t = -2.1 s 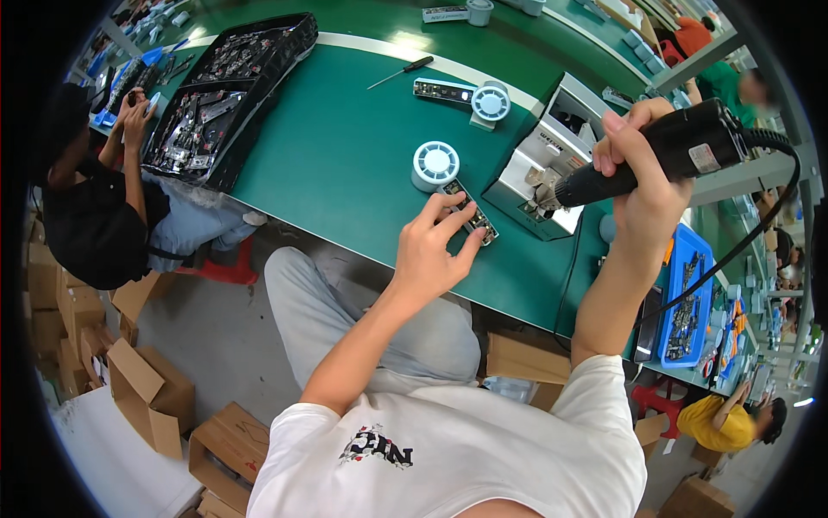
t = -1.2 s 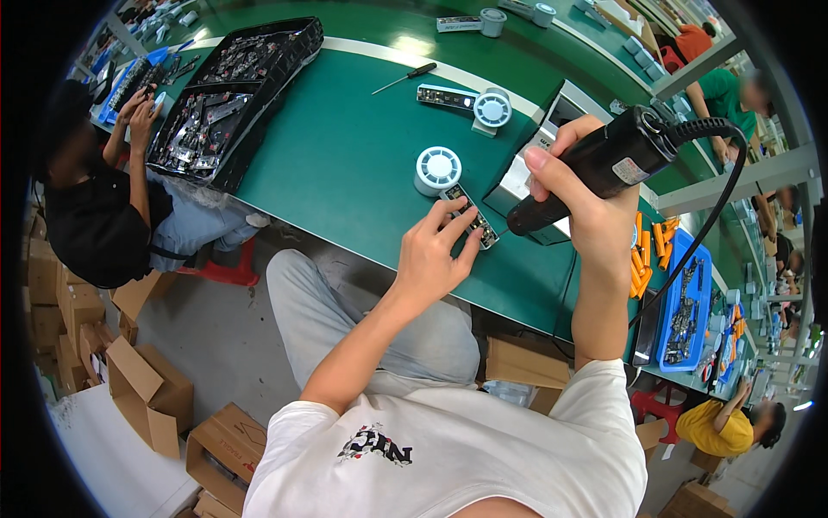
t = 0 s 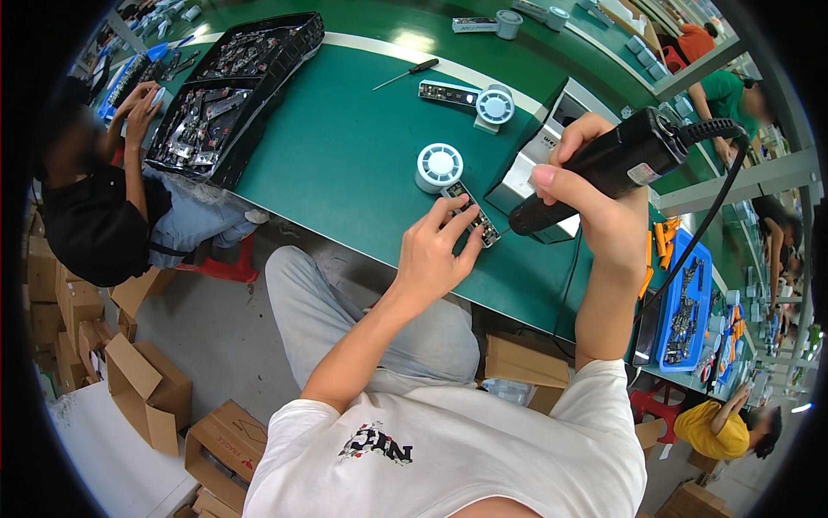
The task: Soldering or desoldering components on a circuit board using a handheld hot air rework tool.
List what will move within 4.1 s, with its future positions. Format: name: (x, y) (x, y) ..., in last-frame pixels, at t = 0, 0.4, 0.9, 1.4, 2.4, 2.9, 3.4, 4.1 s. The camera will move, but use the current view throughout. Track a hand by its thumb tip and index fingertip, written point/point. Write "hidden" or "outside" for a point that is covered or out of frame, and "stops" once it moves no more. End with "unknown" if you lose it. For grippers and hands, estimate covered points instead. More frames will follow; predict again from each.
black corded electric screwdriver: (602, 168) (602, 170) (597, 174) (613, 172) (629, 167) (579, 154) (557, 151) (695, 177)
light blue handheld fan with open handle: hidden (452, 186) (452, 186) (451, 187) (467, 213) (466, 210) (464, 211) (457, 215)
right hand: (537, 172)/(561, 155) (538, 171)/(562, 156) (530, 193)/(557, 175) (559, 192)/(579, 170) (582, 129)/(603, 128) (509, 132)/(536, 131) (466, 151)/(503, 141) (662, 140)/(680, 146)

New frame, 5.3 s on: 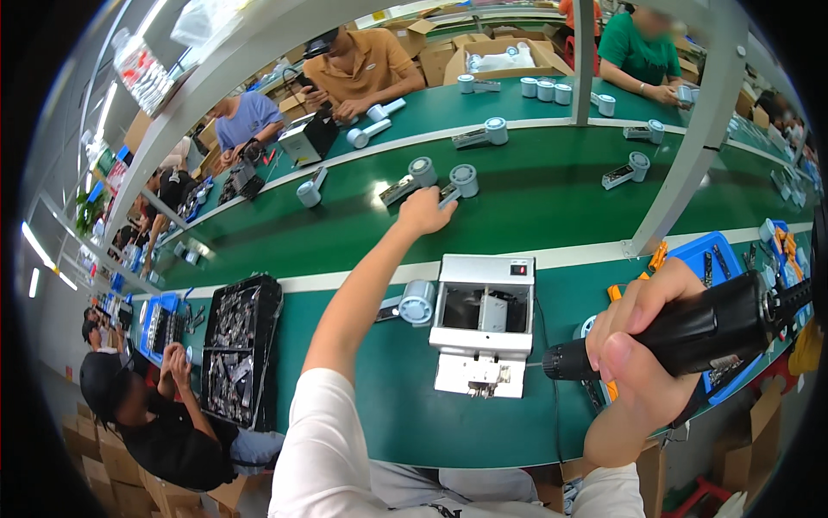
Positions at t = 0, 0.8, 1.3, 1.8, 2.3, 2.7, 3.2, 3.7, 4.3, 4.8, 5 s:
black corded electric screwdriver: (673, 335) (517, 428) (519, 395) (482, 364) (479, 394) (442, 410) (436, 407) (425, 403) (504, 372) (481, 388) (449, 423)
light blue handheld fan with open handle: (455, 188) (396, 437) (425, 420) (428, 418) (436, 414) (437, 414) (436, 414) (437, 413) (438, 415) (414, 407) (409, 406)
left hand: (444, 204)/(438, 203) (412, 452)/(398, 446) (455, 437)/(427, 431) (450, 424)/(414, 418) (455, 419)/(402, 385) (459, 421)/(407, 385) (458, 422)/(407, 385) (458, 421)/(407, 385) (480, 461)/(422, 393) (468, 429)/(394, 388) (464, 426)/(389, 387)
right hand: (598, 339)/(641, 315) (456, 426)/(486, 409) (453, 385)/(487, 368) (423, 366)/(447, 356) (431, 386)/(454, 368) (396, 405)/(414, 391) (388, 408)/(406, 395) (383, 414)/(393, 405) (447, 355)/(476, 341) (424, 382)/(448, 371) (395, 422)/(416, 409)

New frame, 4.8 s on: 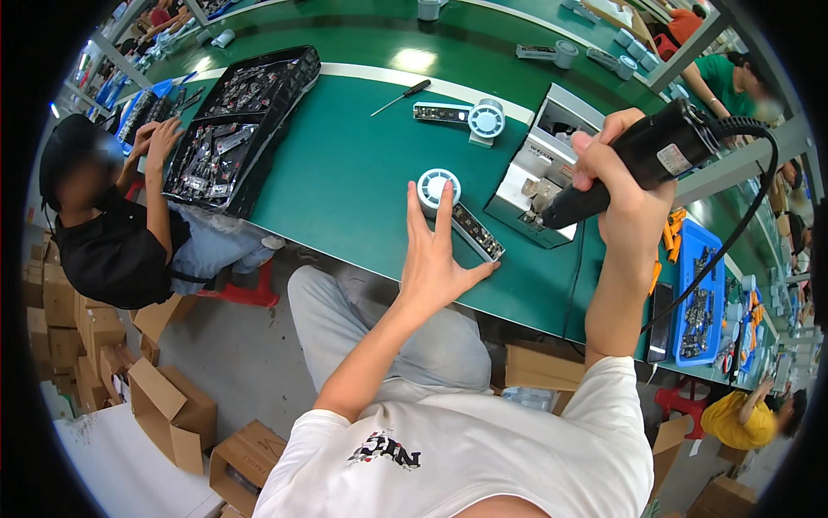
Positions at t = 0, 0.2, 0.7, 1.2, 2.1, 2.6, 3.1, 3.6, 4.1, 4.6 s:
black corded electric screwdriver: (634, 161) (599, 181) (569, 180) (574, 202) (655, 158) (616, 165) (573, 163) (560, 165) (628, 164) (642, 153)
light blue handheld fan with open handle: (454, 211) (451, 208) (449, 208) (448, 207) (473, 220) (434, 204) (433, 203) (434, 203) (446, 208) (479, 232)
right hand: (576, 136)/(601, 137) (526, 165)/(556, 160) (494, 179)/(525, 171) (501, 259)/(533, 225) (610, 125)/(632, 135) (544, 149)/(574, 151) (504, 159)/(533, 152) (492, 186)/(523, 174) (586, 146)/(601, 138) (585, 130)/(608, 132)

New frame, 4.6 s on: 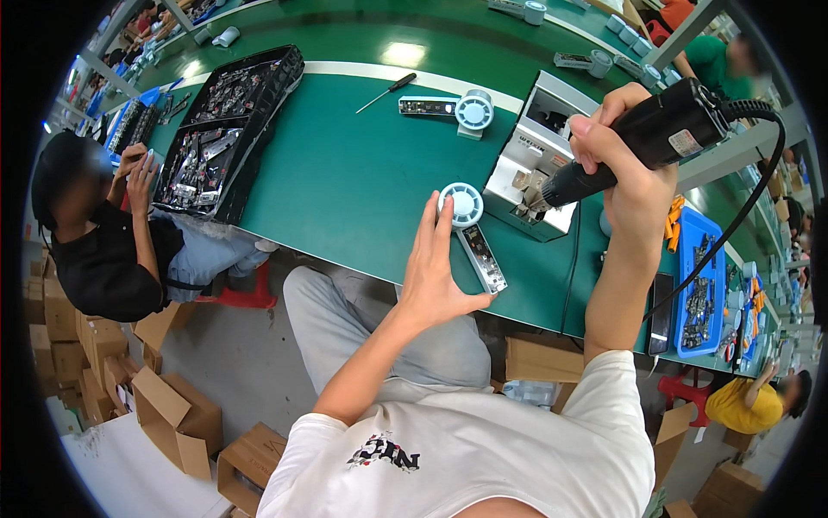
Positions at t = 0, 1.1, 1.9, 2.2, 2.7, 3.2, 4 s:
black corded electric screwdriver: (637, 141) (555, 166) (534, 164) (538, 177) (708, 200) (741, 229) (768, 257)
light blue handheld fan with open handle: (470, 228) (464, 231) (465, 233) (470, 239) (479, 228) (466, 159) (555, 45)
left hand: (488, 290)/(438, 195) (488, 289)/(458, 195) (486, 289)/(460, 194) (488, 292)/(459, 196) (485, 264)/(486, 238) (401, 194)/(403, 186) (482, 54)/(505, 53)
right hand: (575, 118)/(600, 120) (475, 165)/(504, 156) (447, 183)/(481, 167) (451, 194)/(483, 171) (740, 172)/(746, 146) (791, 242)/(792, 229) (797, 258)/(790, 258)

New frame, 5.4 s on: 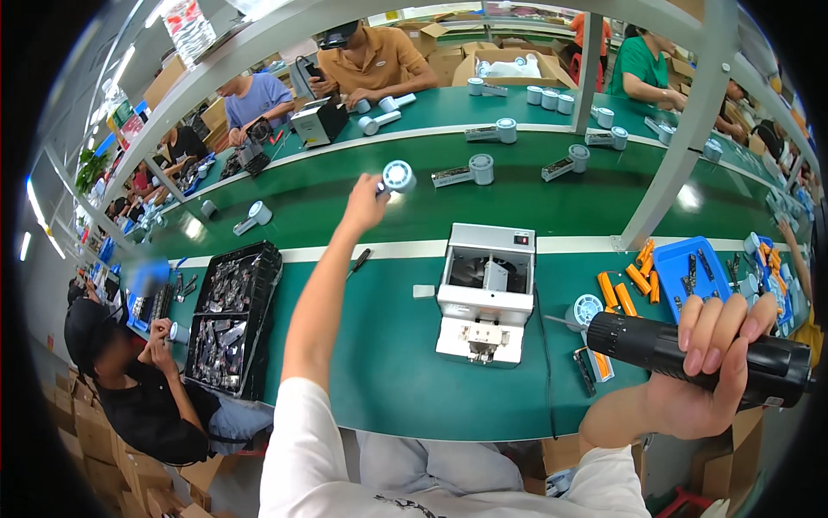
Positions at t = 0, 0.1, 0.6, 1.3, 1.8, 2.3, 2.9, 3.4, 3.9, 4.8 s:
black corded electric screwdriver: (699, 355) (702, 350) (675, 326) (637, 333) (589, 388) (559, 413) (578, 429) (579, 417) (569, 430) (567, 429)
light blue handheld fan with open handle: (389, 181) (391, 175) (410, 176) (432, 170) stops
left hand: (387, 199)/(386, 185) (386, 188)/(385, 175) (402, 183)/(397, 165) (453, 269)/(436, 290) (535, 390)/(561, 266) (530, 383)/(574, 269) (539, 368)/(552, 279) (531, 371)/(550, 279) (508, 379)/(500, 304) (373, 358)/(460, 365)
right hand: (738, 349)/(748, 328) (743, 341)/(749, 326) (733, 315)/(743, 310) (648, 306)/(669, 300) (520, 346)/(570, 343) (483, 367)/(552, 348) (469, 388)/(534, 384) (469, 373)/(529, 373) (453, 404)/(512, 401) (437, 408)/(489, 392)

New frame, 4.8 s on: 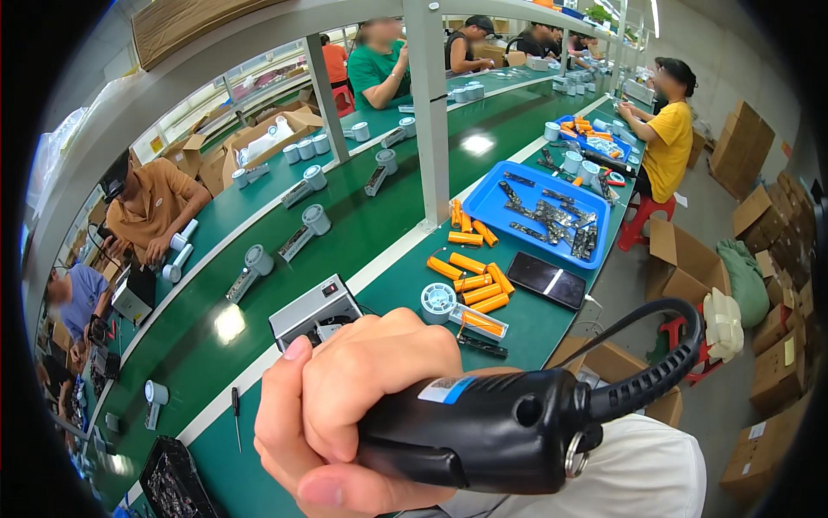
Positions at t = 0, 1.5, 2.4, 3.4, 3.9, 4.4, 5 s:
black corded electric screwdriver: (459, 430) (482, 445) (480, 440) (480, 448) (481, 443) (489, 447) (478, 445)
left hand: (249, 481)/(330, 438) (260, 500)/(318, 468) (268, 507)/(319, 470) outside/(353, 467) (412, 482)/(376, 412) (413, 467)/(370, 409) (402, 451)/(380, 400)
right hand: (302, 499)/(347, 452) (315, 458)/(371, 416) (329, 458)/(378, 415) (338, 487)/(391, 439) (348, 507)/(397, 456) (341, 507)/(394, 462) (339, 506)/(390, 464)

